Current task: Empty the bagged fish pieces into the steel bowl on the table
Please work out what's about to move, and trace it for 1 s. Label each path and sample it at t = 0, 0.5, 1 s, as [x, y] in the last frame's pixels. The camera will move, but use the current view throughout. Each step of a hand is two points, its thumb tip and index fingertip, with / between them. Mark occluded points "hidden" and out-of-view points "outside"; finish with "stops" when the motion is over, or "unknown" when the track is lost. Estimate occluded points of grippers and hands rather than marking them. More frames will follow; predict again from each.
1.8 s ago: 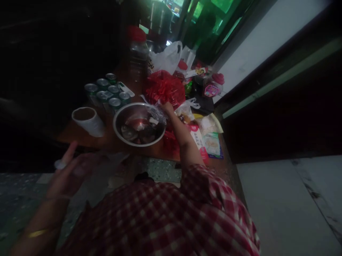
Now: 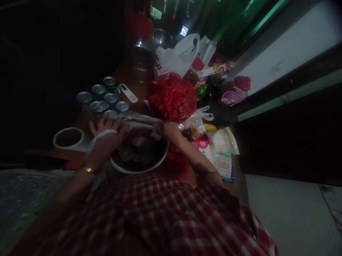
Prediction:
translucent plastic bag with handles: [99, 167] [97, 166] [93, 174]
clear plastic bowl cover: [140, 122] [136, 121] [137, 133]
left hand: [125, 126]/[120, 117] [120, 126]/[114, 126] [105, 143]/[106, 146]
right hand: [153, 125]/[157, 127] [153, 124]/[146, 113] [162, 132]/[161, 127]

